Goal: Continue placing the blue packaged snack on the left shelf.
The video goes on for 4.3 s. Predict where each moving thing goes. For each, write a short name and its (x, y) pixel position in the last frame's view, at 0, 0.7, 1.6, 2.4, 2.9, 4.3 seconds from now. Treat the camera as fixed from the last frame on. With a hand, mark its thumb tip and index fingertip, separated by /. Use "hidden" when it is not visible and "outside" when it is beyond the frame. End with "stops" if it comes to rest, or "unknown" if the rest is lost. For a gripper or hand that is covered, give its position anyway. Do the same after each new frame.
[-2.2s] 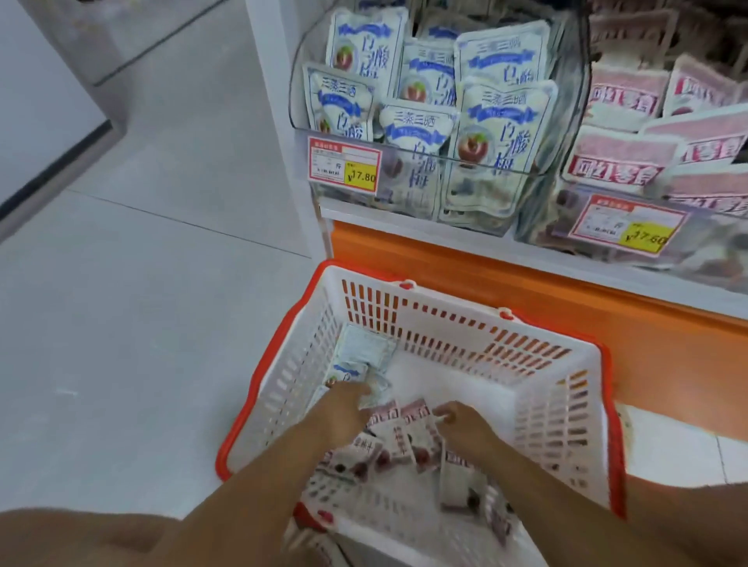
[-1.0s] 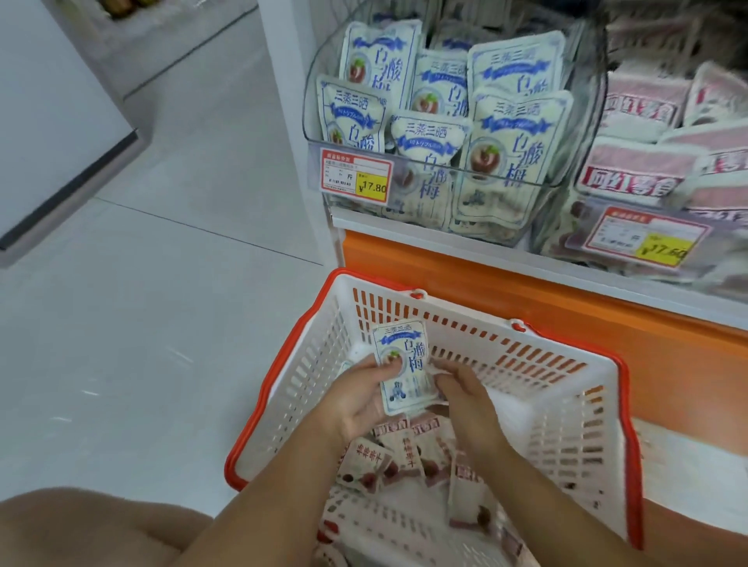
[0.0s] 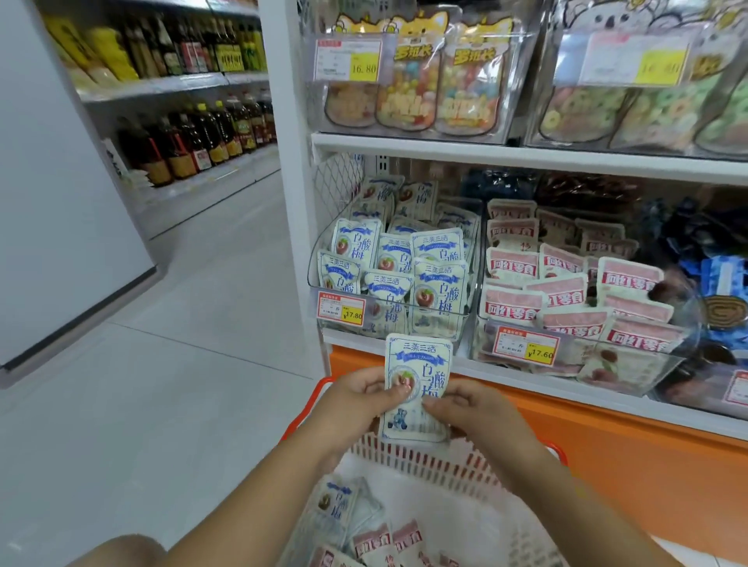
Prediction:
blue and white plum snack packet: (416, 389) (467, 188) (454, 203) stops
blue and white plum snack packet: (332, 506) hidden hidden (345, 491) (348, 502) (412, 423)
left hand: (412, 376)/(416, 369) (356, 273)/(346, 233) (361, 278)/(352, 237) (339, 488)/(344, 471) (336, 486)/(349, 461) (392, 419)/(395, 416)
right hand: (422, 390)/(420, 392) (463, 177)/(482, 166) (458, 200)/(469, 196) (414, 493)/(405, 485) (409, 507)/(401, 497) (424, 425)/(410, 414)

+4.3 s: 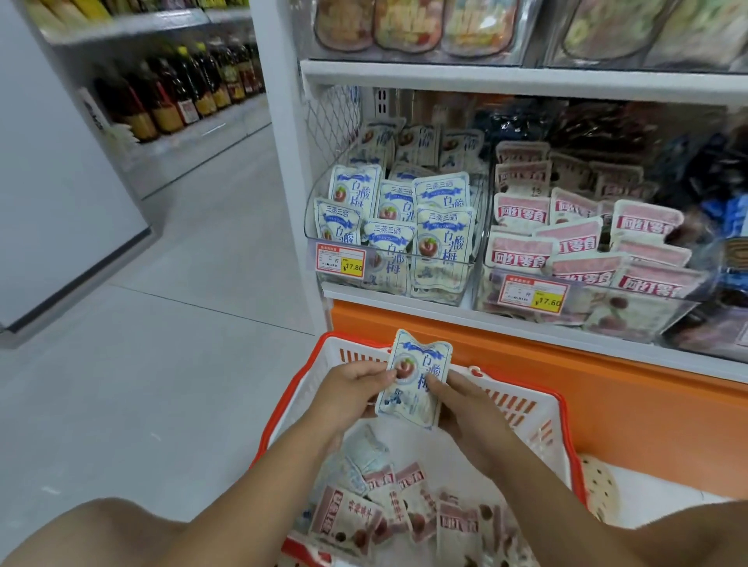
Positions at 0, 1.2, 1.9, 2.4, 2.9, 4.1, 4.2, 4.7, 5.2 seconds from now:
blue and white plum snack packet: (415, 378) (404, 152) (393, 195) stops
blue and white plum snack packet: (337, 479) hidden hidden (351, 466) (357, 480) (404, 417) (408, 418) (415, 396) (447, 264)
left hand: (395, 374)/(398, 371) (362, 226)/(350, 182) (355, 238)/(350, 200) (349, 467)/(350, 442) (357, 462)/(349, 471) (397, 414)/(403, 409) (392, 409)/(398, 406) (402, 400)/(404, 390) (411, 279)/(415, 271)
right hand: (427, 379)/(413, 369) (403, 159)/(428, 145) (424, 164)/(431, 153) (436, 469)/(433, 462) (427, 469)/(422, 463) (421, 417)/(414, 418) (422, 417)/(416, 414) (468, 380)/(427, 387) (462, 262)/(466, 242)

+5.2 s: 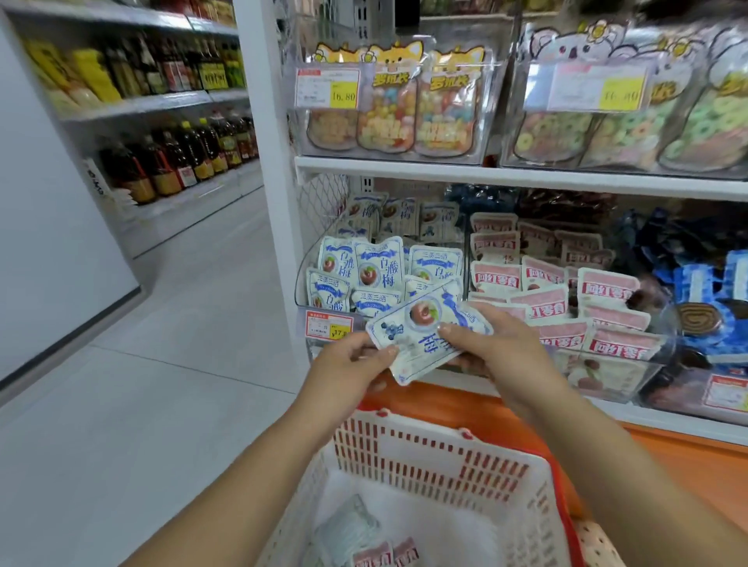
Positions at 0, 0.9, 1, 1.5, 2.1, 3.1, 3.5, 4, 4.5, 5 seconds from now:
blue and white plum snack packet: (428, 330) (440, 237) stops
blue and white plum snack packet: (347, 528) (347, 528) (347, 528) (347, 528) (357, 512) (417, 464) (428, 463) (481, 302) (448, 210) (410, 207)
left hand: (395, 345)/(399, 336) (418, 252)/(424, 248) (418, 250)/(425, 241) (396, 366)/(404, 357) (355, 549)/(344, 508) (405, 472)/(404, 466) (415, 452)/(416, 438) (395, 291)/(400, 276) (378, 228)/(391, 227) (378, 227)/(380, 219)
right hand: (440, 329)/(444, 309) (437, 229)/(440, 220) (439, 224)/(445, 214) (425, 329)/(416, 320) (459, 531)/(454, 527) (429, 471)/(427, 465) (435, 447)/(431, 443) (494, 295)/(485, 292) (464, 197)/(466, 187) (421, 197)/(427, 194)

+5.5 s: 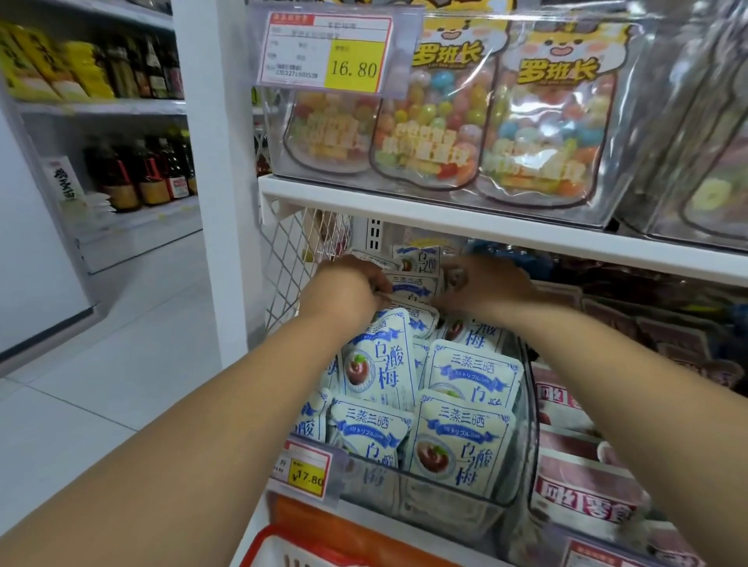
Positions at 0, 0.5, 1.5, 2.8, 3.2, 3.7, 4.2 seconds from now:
blue and white plum snack packet: hidden hidden hidden outside outside (567, 307) (476, 339)
left hand: (389, 296)/(390, 283) (429, 363)/(436, 313) outside outside outside (495, 393)/(485, 327) (466, 361)/(473, 338)
right hand: (428, 295)/(439, 270) (480, 320)/(474, 289) outside outside outside (592, 301)/(612, 291) (473, 338)/(469, 313)

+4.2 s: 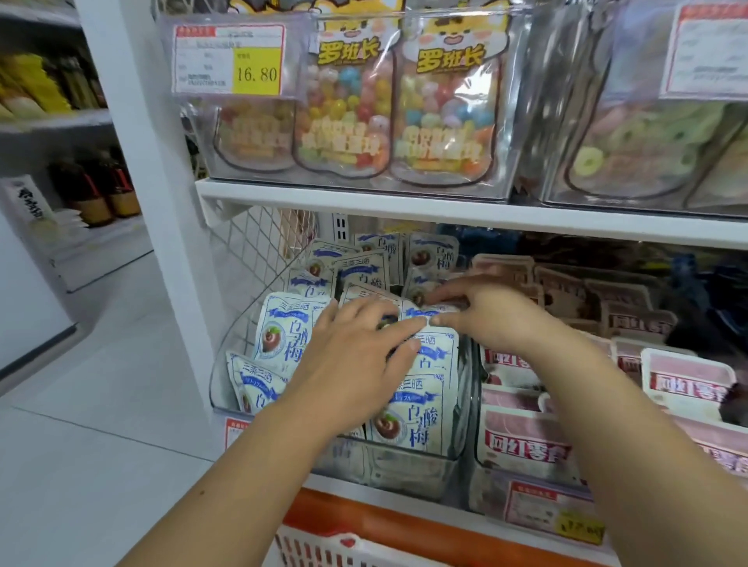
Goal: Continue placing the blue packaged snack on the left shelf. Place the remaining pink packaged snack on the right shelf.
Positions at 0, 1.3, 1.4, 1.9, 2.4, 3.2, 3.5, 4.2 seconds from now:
pink and white snack packet: outside outside outside outside outside outside outside (674, 312)
left hand: (416, 334)/(426, 312) outside/(429, 554) outside outside outside outside outside (559, 369)/(559, 343)
right hand: (429, 313)/(425, 291) outside outside outside outside outside outside (661, 304)/(675, 295)

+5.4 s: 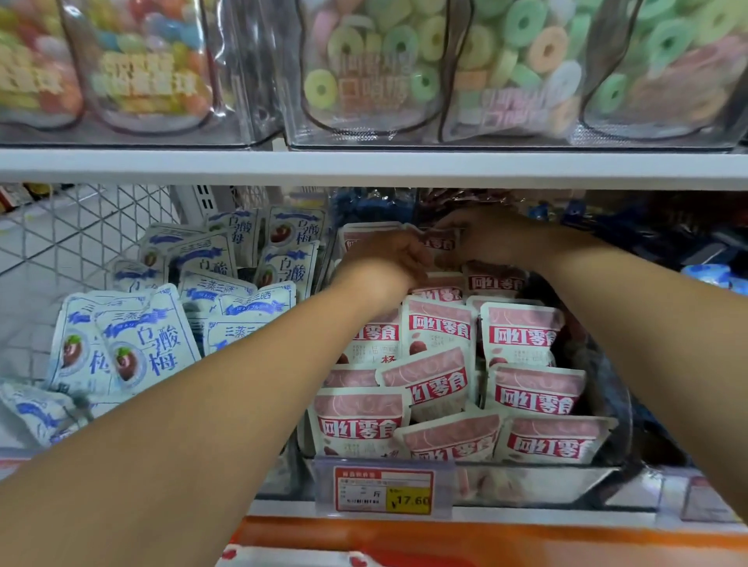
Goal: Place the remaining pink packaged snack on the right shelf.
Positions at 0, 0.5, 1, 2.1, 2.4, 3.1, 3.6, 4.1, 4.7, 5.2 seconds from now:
pink and white snack packet: outside outside outside outside outside outside (539, 442) (553, 241) (503, 226) (488, 255)
left hand: (421, 276)/(432, 265) (405, 265)/(407, 237) outside outside outside outside (438, 404)/(456, 382) (469, 297)/(462, 294) (481, 294)/(481, 296) (487, 291)/(485, 292)
right hand: (434, 260)/(430, 224) (456, 249)/(450, 207) outside outside outside outside (569, 387)/(559, 379) (584, 218)/(577, 197) (535, 197)/(522, 197) (499, 251)/(488, 250)

